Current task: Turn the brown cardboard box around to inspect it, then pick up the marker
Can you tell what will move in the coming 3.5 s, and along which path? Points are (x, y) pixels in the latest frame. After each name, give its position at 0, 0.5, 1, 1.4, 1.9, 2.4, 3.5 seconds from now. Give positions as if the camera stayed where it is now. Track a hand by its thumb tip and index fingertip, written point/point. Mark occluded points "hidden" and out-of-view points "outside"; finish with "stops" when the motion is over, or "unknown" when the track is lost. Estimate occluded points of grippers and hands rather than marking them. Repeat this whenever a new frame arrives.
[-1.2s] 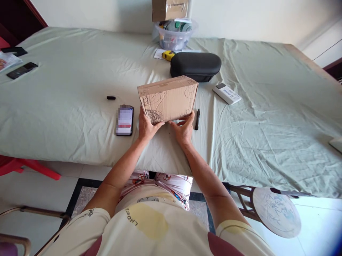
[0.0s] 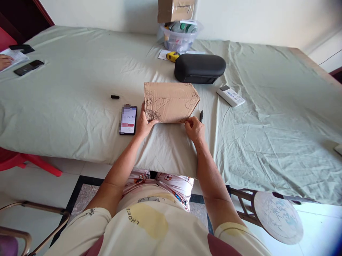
brown cardboard box: (170, 102) (171, 104) (172, 104) (174, 105) (178, 103) (180, 102) (182, 102)
black marker: (201, 118) (201, 118) (201, 118) (201, 119) (215, 113) (196, 114) (188, 116)
left hand: (157, 121)/(145, 102) (151, 118)/(146, 104) (151, 120)/(147, 103) (156, 117)/(145, 102) (156, 108)/(158, 99) (159, 110)/(160, 99) (159, 113)/(152, 98)
right hand: (186, 123)/(186, 123) (186, 123)/(185, 124) (194, 121)/(191, 117) (198, 123)/(195, 119) (216, 114)/(214, 108) (195, 122)/(198, 116) (187, 122)/(188, 114)

